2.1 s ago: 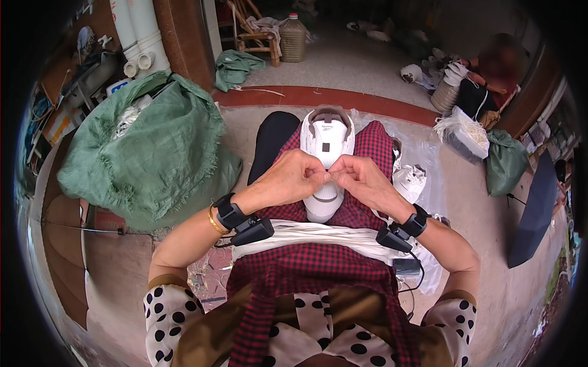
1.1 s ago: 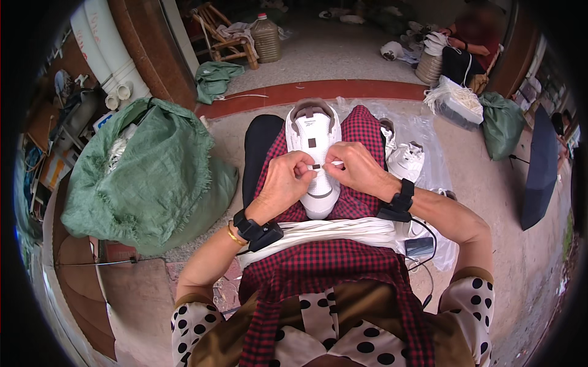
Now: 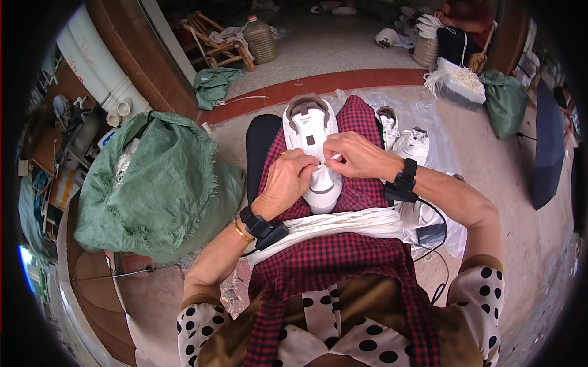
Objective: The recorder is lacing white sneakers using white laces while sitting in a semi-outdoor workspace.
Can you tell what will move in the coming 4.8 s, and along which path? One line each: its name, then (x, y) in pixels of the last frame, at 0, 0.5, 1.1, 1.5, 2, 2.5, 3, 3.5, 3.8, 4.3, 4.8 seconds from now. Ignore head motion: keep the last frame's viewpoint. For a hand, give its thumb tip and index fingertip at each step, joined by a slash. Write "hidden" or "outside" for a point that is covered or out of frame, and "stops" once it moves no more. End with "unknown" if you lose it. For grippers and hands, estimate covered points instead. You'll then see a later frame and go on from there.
flat white shoelace: (322, 163) (320, 163) (319, 163) (318, 162) (276, 170) (254, 181) (315, 163) (315, 164) (314, 165) (312, 166) (316, 163)
left hand: (312, 168)/(314, 162) (313, 167)/(312, 162) (309, 168)/(307, 162) (308, 169)/(306, 162) (188, 194)/(188, 193) (158, 154)/(156, 147) (283, 174)/(283, 166) (129, 199)/(130, 194) (111, 209)/(111, 202) (110, 203)/(107, 197) (280, 140)/(279, 138)
right hand: (333, 162)/(334, 157) (328, 161)/(330, 157) (328, 161)/(327, 156) (328, 161)/(325, 155) (333, 163)/(329, 151) (343, 158)/(336, 150) (345, 159)/(343, 153) (479, 131)/(479, 128) (517, 137)/(518, 134) (496, 122)/(495, 115) (334, 149)/(335, 148)

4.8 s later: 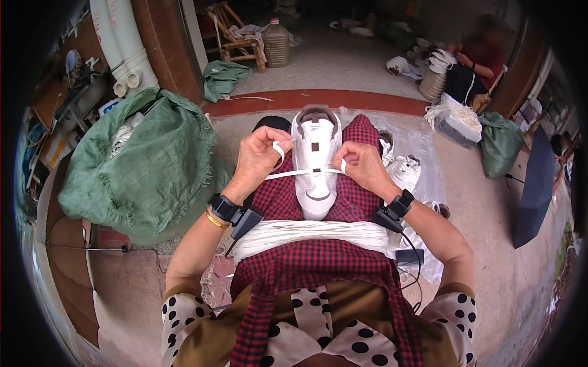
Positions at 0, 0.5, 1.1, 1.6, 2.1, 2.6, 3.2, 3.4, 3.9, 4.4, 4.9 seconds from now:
flat white shoelace: (316, 171) (317, 171) (322, 170) (332, 166) (335, 162) (340, 161) (348, 163) (349, 165) (344, 160) (339, 164) (339, 165)
left hand: (288, 142)/(286, 140) (299, 170)/(299, 167) (303, 172)/(305, 161) (314, 160)/(317, 150) (315, 158)/(316, 150) (313, 160)/(314, 144) (326, 152)/(315, 136) (320, 147)/(303, 134) (329, 160)/(319, 153) (328, 139)/(329, 143) (330, 135)/(336, 140)
right hand: (334, 161)/(336, 160) (339, 170)/(340, 167) (342, 167)/(341, 162) (344, 159)/(332, 152) (347, 158)/(338, 155) (353, 153)/(340, 153) (337, 152)/(348, 145) (332, 153)/(346, 142) (345, 148)/(349, 143) (348, 125)/(347, 132) (336, 121)/(339, 127)

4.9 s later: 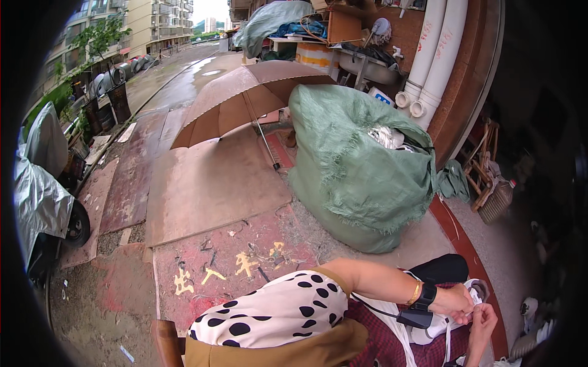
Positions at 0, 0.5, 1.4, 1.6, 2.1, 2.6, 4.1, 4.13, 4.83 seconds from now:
flat white shoelace: (449, 328) (449, 334) (447, 319) (448, 321) (452, 319) (467, 300) (451, 308) (452, 308) (472, 306)
left hand: (470, 308)/(468, 315) (466, 316)/(461, 317) (558, 169)/(561, 173) (560, 140)/(563, 145) (561, 136)/(561, 144) (547, 188)/(545, 184) (414, 341)/(434, 333) (411, 340)/(434, 333) (441, 309)/(446, 306)
right hand: (480, 305)/(476, 310) (478, 310)/(476, 310) (472, 321)/(467, 316) (464, 321)/(461, 314) (442, 348)/(445, 346) (484, 283)/(474, 288) (482, 270)/(472, 284) (483, 266)/(474, 280) (529, 256)/(513, 270)

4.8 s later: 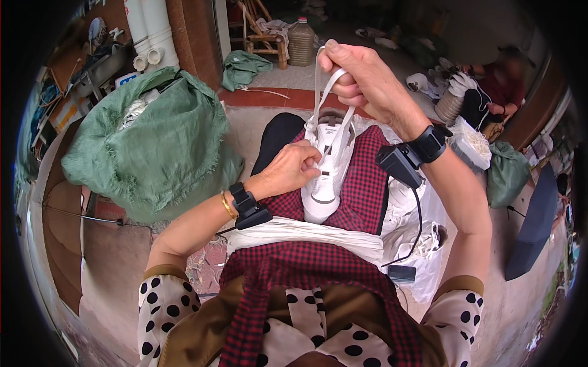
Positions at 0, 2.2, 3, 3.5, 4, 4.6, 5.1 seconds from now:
flat white shoelace: (331, 142) (330, 169) (350, 144) (343, 138) (308, 138) (316, 158) (326, 162)
left hand: (315, 170)/(317, 163) (309, 162)/(302, 161) (339, 157)/(333, 152) (342, 168)/(335, 159) (240, 87)/(234, 107) (200, 148)/(202, 156) (208, 162)/(206, 165)
right hand: (331, 44)/(327, 73) (348, 157)/(360, 164) (335, 125)/(343, 138) (344, 126)/(354, 139) (397, 138)/(398, 148) (398, 142)/(402, 153) (398, 147)/(400, 154)

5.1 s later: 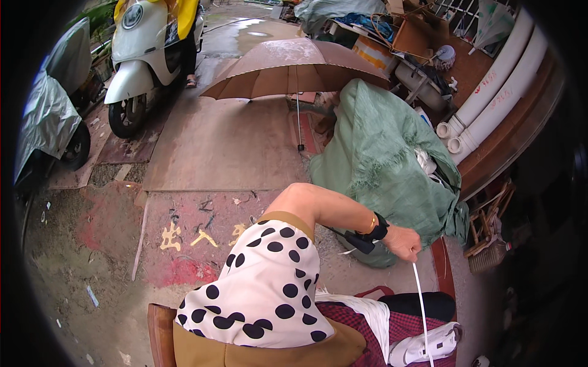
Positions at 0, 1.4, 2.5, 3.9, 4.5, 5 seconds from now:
flat white shoelace: (426, 344) (471, 363) (417, 347) (411, 336) (428, 353) (426, 353)
left hand: (412, 260)/(407, 257) (426, 101)/(433, 96) (421, 330)/(424, 330) (425, 319)/(427, 314) (452, 339)/(446, 343) (448, 349)/(438, 349)

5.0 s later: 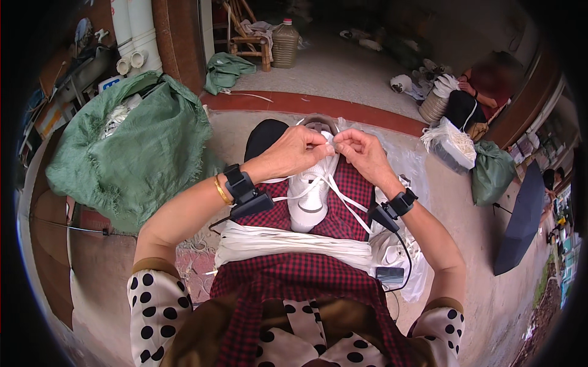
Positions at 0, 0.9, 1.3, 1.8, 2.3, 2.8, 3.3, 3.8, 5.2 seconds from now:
flat white shoelace: (322, 176) (320, 173) (313, 168) (313, 173) (304, 167) (305, 172) (309, 171) (312, 167) (313, 167)
left hand: (329, 148)/(323, 160) (315, 146)/(314, 147) (184, 109)/(182, 105) (289, 163)/(286, 158) (248, 149)/(241, 150) (288, 172)/(287, 163) (295, 177)/(285, 178) (292, 179)/(293, 163) (192, 123)/(193, 116)
right hand: (336, 148)/(333, 146) (330, 152)/(325, 152) (440, 148)/(437, 147) (334, 188)/(336, 180) (327, 166)/(323, 159) (320, 176)/(326, 172) (327, 164)/(325, 158) (365, 149)/(371, 157) (443, 174)/(443, 172)

